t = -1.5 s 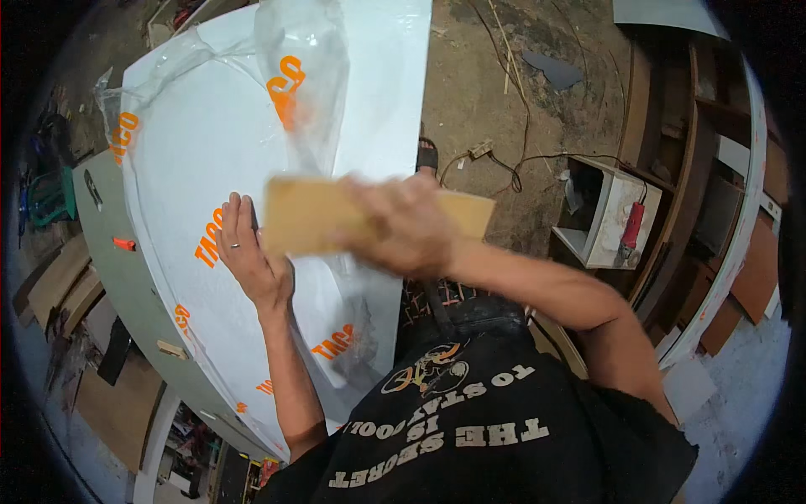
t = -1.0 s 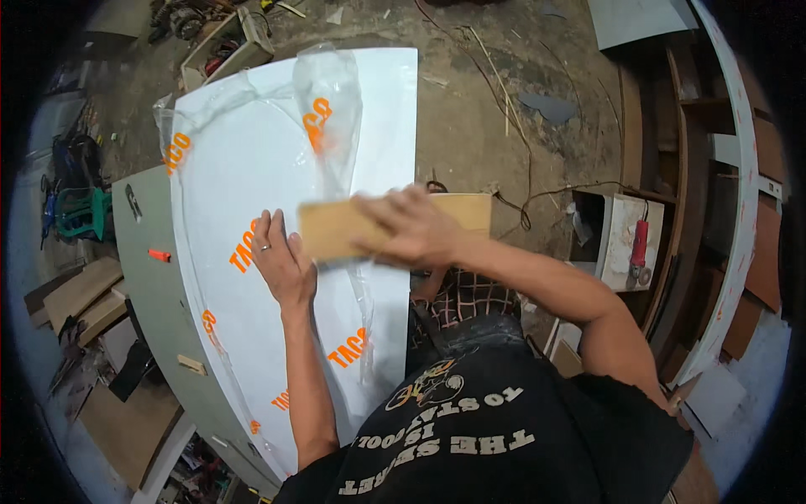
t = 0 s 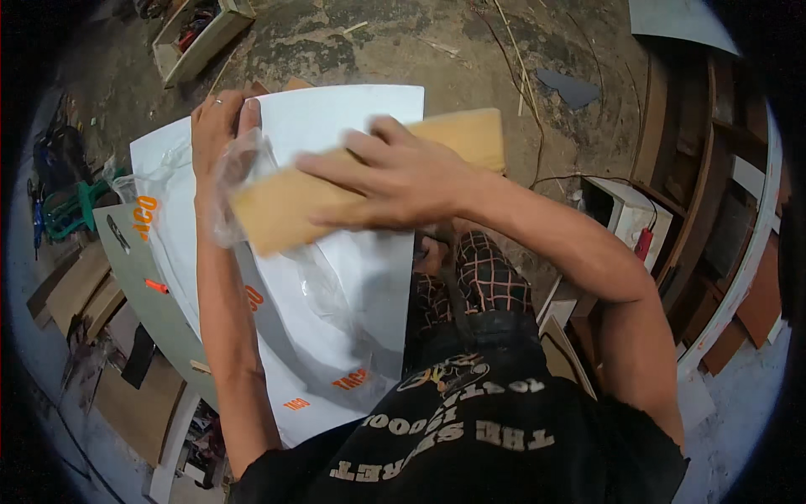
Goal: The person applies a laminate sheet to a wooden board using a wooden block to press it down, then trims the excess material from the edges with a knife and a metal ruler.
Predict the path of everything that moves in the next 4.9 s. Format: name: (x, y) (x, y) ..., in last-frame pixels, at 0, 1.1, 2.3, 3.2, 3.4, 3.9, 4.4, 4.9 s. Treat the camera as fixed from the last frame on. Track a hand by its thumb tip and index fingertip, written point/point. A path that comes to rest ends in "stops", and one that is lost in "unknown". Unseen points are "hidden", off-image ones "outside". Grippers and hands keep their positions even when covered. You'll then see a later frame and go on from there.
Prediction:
wooden pressing block: (368, 180) (443, 176) (376, 251) (415, 283) (442, 317) (426, 356) (528, 184) (594, 51)
left hand: (254, 102)/(251, 101) (237, 115)/(244, 110) (241, 108)/(246, 101) (244, 101)/(248, 98) (244, 96)/(247, 93) (276, 142)/(250, 114) (303, 248)/(282, 229) (310, 118)/(260, 117)
right hand: (359, 209)/(313, 222) (448, 247)/(415, 245) (357, 283)/(325, 293) (404, 295)/(387, 271) (427, 319)/(414, 300) (400, 286)/(381, 266) (508, 132)/(523, 93) (577, 112)/(577, 104)

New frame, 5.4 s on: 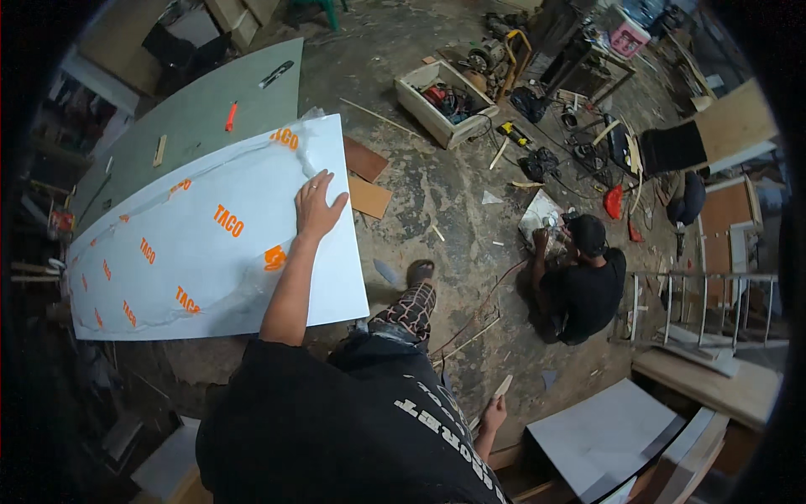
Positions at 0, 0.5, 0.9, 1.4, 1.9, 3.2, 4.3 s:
wooden pressing block: (495, 399) (526, 287) (537, 207) (405, 80) (258, 65) (265, 57) (265, 57)
flat metal trimming blade: (276, 74) (276, 74) (276, 74) (276, 74) (276, 74) (320, 84) (331, 104)
right hand: (496, 394)/(502, 391) (512, 327)/(514, 333) (523, 205)/(526, 206) (422, 100)/(414, 94) (275, 68)/(260, 67) (322, 92)/(315, 108) (332, 113)/(326, 129)

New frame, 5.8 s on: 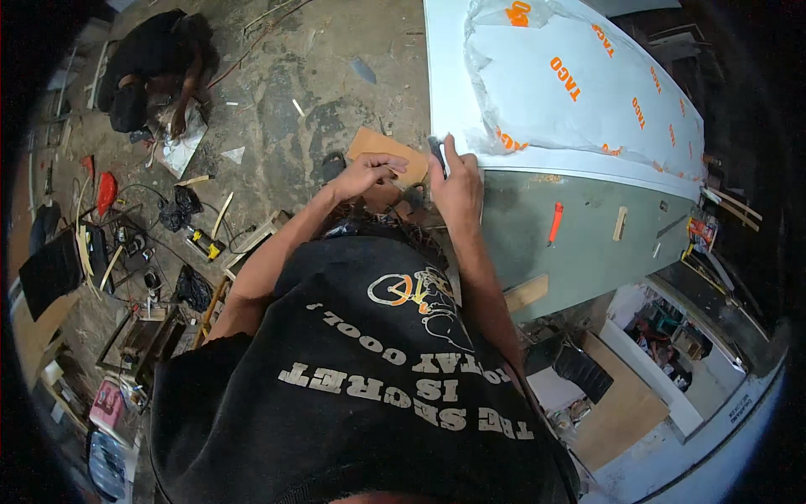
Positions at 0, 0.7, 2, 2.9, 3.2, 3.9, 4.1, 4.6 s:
flat metal trimming blade: (440, 155) (439, 123) (435, 111) (431, 47) (435, 67) (428, 48) (423, 10) outside
left hand: (390, 172)/(405, 165) (258, 210)/(265, 209) (254, 203)/(259, 200) (250, 216)/(256, 215) (240, 218)/(246, 214) (228, 155)/(236, 152) (229, 133)/(236, 131) (232, 112)/(239, 113)
right hand: (432, 166)/(450, 143) (430, 126)/(451, 109) (427, 126)/(447, 106) (424, 58)/(442, 41) (426, 70)/(445, 55) (421, 54)/(437, 37) (417, 15)/(435, 2) outside

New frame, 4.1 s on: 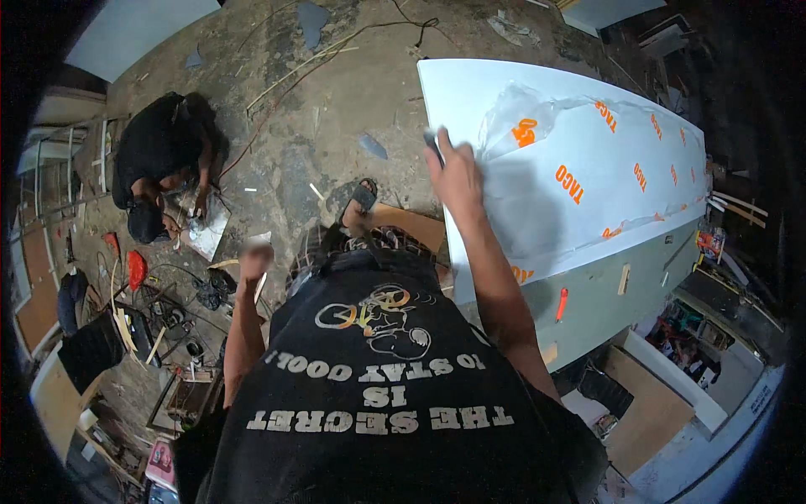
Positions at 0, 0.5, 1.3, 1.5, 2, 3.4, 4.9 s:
flat metal trimming blade: (435, 147) (432, 113) (423, 84) (425, 99) (430, 101) (369, 359) hidden
left hand: (265, 248)/(271, 244) (265, 232)/(271, 229) (261, 198)/(269, 195) (262, 206)/(268, 205) (317, 116)/(323, 105) (428, 271)/(441, 263) (437, 283)/(464, 276)
right hand: (430, 153)/(444, 130) (428, 119)/(442, 98) (419, 95)/(435, 76) (421, 105)/(436, 89) (424, 102)/(447, 84) (368, 356)/(374, 353) (362, 322)/(367, 318)

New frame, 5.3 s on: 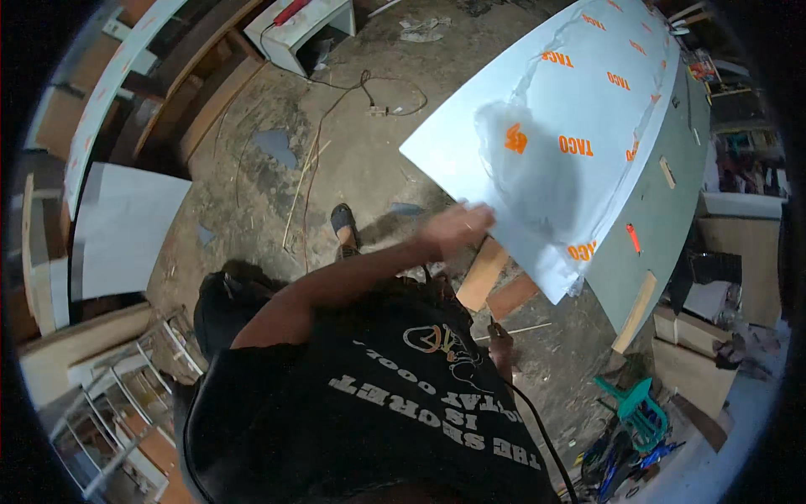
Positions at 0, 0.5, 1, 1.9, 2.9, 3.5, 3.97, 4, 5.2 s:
flat metal trimming blade: hidden (426, 225) (408, 177) (396, 177) (422, 158) (430, 150) (450, 126) (454, 123) (468, 107)
left hand: (471, 238)/(488, 217) (381, 157)/(394, 139) (398, 152)/(411, 153) (347, 123)/(354, 129) (300, 127)/(307, 129) (308, 121)/(313, 124) (293, 117)/(298, 120) (292, 118)/(297, 121) (326, 69)/(330, 77)
right hand: (490, 325)/(493, 322) (416, 231)/(433, 214) (399, 187)/(417, 171) (383, 177)/(407, 171) (408, 157)/(426, 152) (415, 148)/(433, 145) (434, 126)/(450, 124) (440, 122)/(455, 120) (455, 107)/(470, 104)

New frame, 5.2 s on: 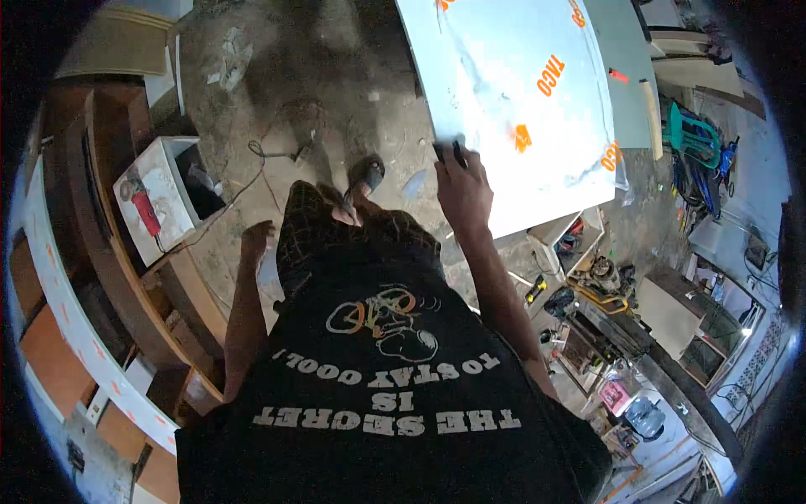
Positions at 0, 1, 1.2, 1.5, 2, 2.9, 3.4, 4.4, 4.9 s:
flat metal trimming blade: (451, 154) (430, 79) (428, 57) (422, 51) (418, 36) outside (410, 218) (474, 311) (474, 203)
left hand: (259, 223)/(268, 218) (278, 159)/(285, 157) (301, 153)/(305, 152) (296, 146)/(303, 145) (274, 143)/(280, 142) (306, 40)/(306, 40) outside (439, 258)/(471, 246) (391, 57)/(377, 58)
right hand: (441, 165)/(447, 148) (416, 89)/(424, 73) (416, 73)/(423, 54) (410, 61)/(417, 45) (406, 45)/(414, 29) outside (401, 214)/(401, 201) (456, 312)/(456, 296) (460, 201)/(466, 183)

